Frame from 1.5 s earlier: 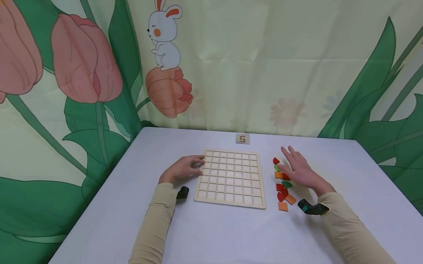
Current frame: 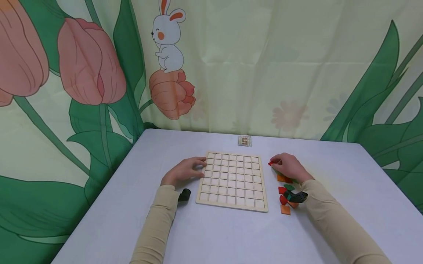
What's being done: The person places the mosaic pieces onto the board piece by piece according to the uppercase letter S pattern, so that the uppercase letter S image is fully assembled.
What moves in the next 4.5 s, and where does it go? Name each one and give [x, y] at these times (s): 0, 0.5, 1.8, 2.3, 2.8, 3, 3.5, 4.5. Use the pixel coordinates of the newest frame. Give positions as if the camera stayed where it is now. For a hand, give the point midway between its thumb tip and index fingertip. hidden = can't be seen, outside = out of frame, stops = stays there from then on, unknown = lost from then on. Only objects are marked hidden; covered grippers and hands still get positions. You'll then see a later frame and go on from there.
red quarter-circle mosaic piece: [271, 164] [272, 161] [249, 161] [240, 162] stops
right hand: [274, 164] [271, 163] [249, 162] [241, 163] [242, 164] [241, 164] [241, 165] [288, 171]

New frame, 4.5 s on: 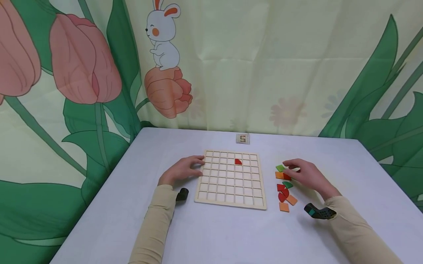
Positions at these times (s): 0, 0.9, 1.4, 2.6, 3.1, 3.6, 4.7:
orange square mosaic piece: [279, 175] [278, 175] [276, 176] [272, 169] [265, 164] [257, 162] [234, 160]
right hand: [286, 168] [281, 177] [278, 177] [274, 169] [266, 165] [258, 162] [234, 161]

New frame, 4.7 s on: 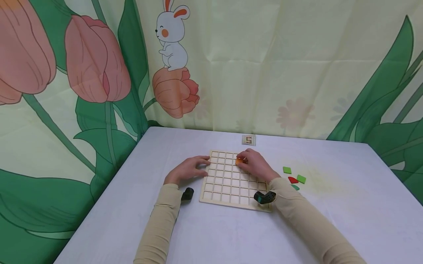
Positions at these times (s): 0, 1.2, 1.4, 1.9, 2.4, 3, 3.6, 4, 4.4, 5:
red quarter-circle mosaic piece: [293, 180] [293, 180] [293, 180] [293, 180] [293, 179] [293, 179] [285, 176] [274, 173] stops
right hand: [240, 162] [238, 162] [238, 162] [238, 161] [251, 159] [293, 177] [286, 180] [276, 173] stops

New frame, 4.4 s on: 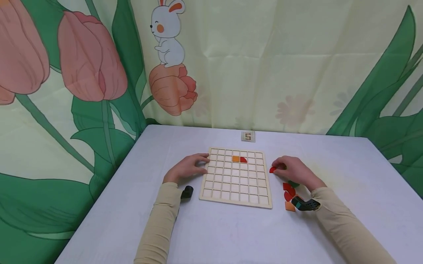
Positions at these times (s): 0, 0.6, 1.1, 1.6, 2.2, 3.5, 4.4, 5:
red quarter-circle mosaic piece: [272, 169] [271, 169] [269, 164] [255, 156] [231, 158] stops
right hand: [276, 170] [274, 170] [272, 165] [257, 157] [234, 158] [230, 159] [235, 156] [278, 162]

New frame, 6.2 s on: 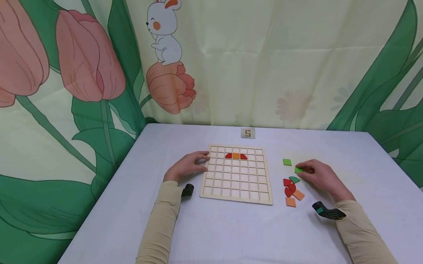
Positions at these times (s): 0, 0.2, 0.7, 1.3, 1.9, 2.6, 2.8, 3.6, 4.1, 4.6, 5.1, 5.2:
light green square mosaic piece: [299, 170] [299, 169] [294, 161] [242, 160] [231, 161] [227, 162] stops
right hand: [300, 172] [299, 171] [294, 163] [243, 162] [231, 163] [228, 162] [228, 162] [231, 161] [260, 156] [294, 170] [296, 180] [295, 181]

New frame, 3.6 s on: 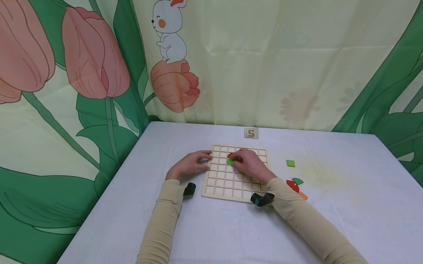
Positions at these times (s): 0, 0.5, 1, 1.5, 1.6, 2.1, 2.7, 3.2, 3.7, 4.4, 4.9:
right hand: [234, 161] [263, 157] [297, 171] [299, 182] [299, 182] [300, 181] [301, 174] [300, 175] stops

